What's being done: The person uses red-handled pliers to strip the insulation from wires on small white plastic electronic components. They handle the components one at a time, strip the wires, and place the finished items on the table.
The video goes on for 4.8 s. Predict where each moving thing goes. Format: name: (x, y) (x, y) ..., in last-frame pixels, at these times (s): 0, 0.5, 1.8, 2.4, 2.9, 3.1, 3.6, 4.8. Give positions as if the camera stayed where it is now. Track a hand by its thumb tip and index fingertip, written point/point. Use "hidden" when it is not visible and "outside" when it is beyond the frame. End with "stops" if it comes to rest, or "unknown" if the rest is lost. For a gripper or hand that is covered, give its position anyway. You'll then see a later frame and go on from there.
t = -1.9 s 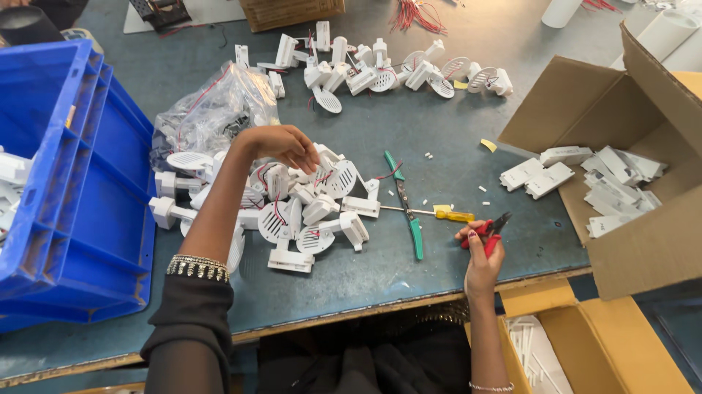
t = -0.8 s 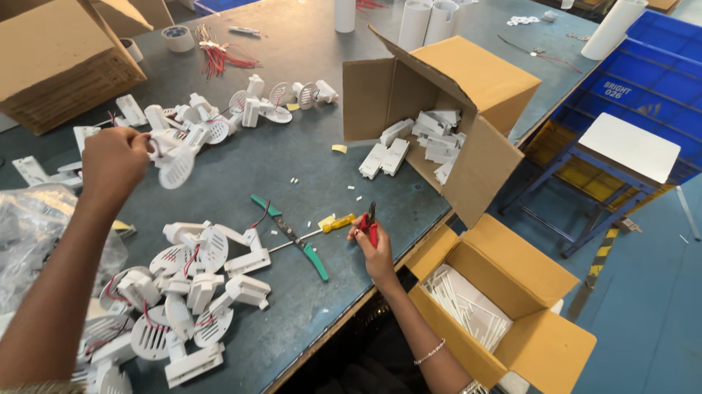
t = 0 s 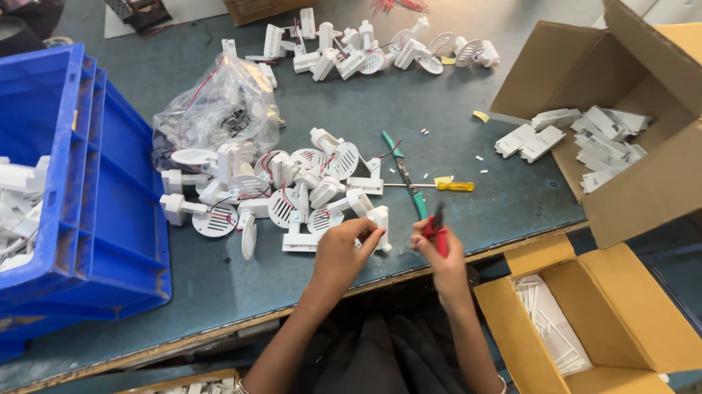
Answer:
red-handled pliers: (437, 231) (394, 244) (418, 240) (437, 237) (432, 240) (431, 241) (429, 242) (432, 233)
white plastic component with round vented disc and wires: (376, 229) (365, 251) (374, 248) (385, 249) (380, 251) (380, 252) (378, 250) (376, 247)
left hand: (381, 231)/(373, 231) (364, 238)/(371, 238) (387, 250)/(389, 249) (399, 248)/(399, 247) (398, 245)/(403, 245) (396, 243)/(403, 244) (395, 241)/(402, 244) (395, 252)/(397, 247)
right hand: (422, 238)/(421, 228) (378, 256)/(377, 241) (398, 250)/(400, 234) (415, 242)/(417, 235) (412, 247)/(415, 237) stops

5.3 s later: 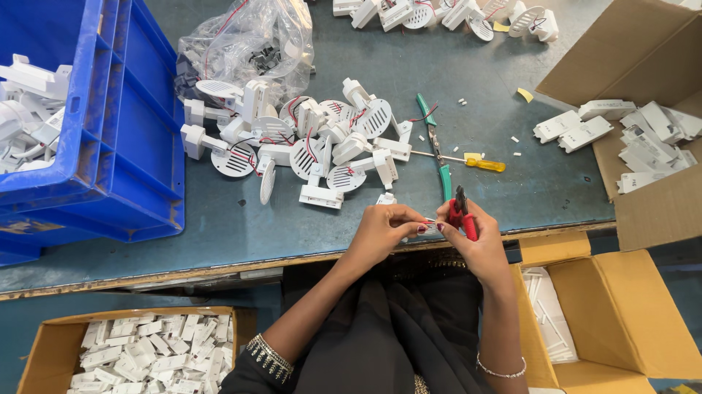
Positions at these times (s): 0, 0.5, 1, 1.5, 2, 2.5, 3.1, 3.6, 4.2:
red-handled pliers: (462, 212) (459, 215) (461, 214) (449, 251) (440, 260) (442, 258) (444, 259) (483, 243) (499, 176)
white plastic component with round vented disc and wires: (404, 216) (405, 217) (405, 217) (409, 216) (409, 216) (411, 216) (412, 216) (411, 216) (397, 192)
left hand: (422, 226)/(424, 222) (423, 226)/(422, 223) (424, 227)/(427, 228) (422, 232)/(425, 234) (424, 236)/(428, 236) (424, 237)/(428, 235) (425, 237)/(428, 235) (424, 230)/(427, 233) (403, 204)/(406, 200)
right hand: (440, 226)/(442, 215) (440, 227)/(439, 215) (439, 223)/(441, 214) (436, 265)/(431, 255) (427, 276)/(422, 265) (429, 276)/(421, 266) (431, 271)/(427, 277) (464, 251)/(458, 254) (482, 181)/(501, 169)

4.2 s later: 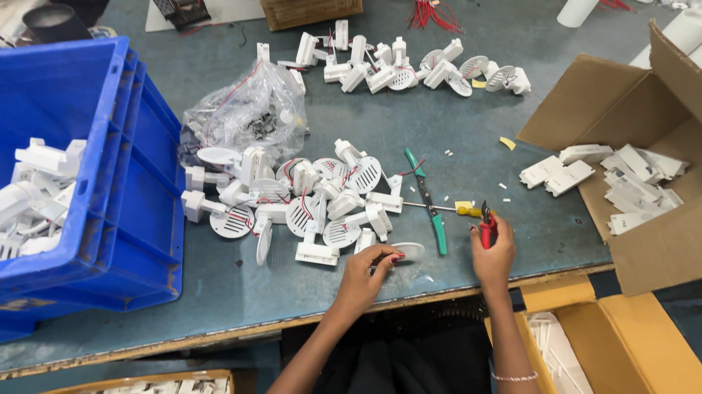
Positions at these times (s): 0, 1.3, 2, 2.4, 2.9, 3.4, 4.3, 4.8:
red-handled pliers: (487, 225) (444, 230) (503, 206) (512, 179) (495, 174) stops
white plastic component with round vented disc and wires: (389, 247) (391, 236) (390, 235) (388, 235) (387, 234) (389, 235) (401, 228) (401, 230)
green-handled wire stripper: (426, 198) (426, 198) (480, 183) (476, 177) stops
yellow-handled screwdriver: (456, 210) (456, 210) (482, 191) (488, 191) stops
left hand: (396, 259)/(399, 254) (394, 251)/(400, 244) (392, 252)/(398, 244) (391, 252)/(396, 242) (391, 250)/(396, 240) (396, 262)/(407, 254) (412, 256)/(420, 254) (413, 255)/(421, 254)
right hand: (473, 229)/(489, 217) (438, 233)/(449, 218) (493, 210)/(506, 202) (500, 186)/(519, 177) (488, 178)/(501, 167) (412, 261)/(410, 253) (594, 359)/(593, 358) (589, 353)/(596, 349)

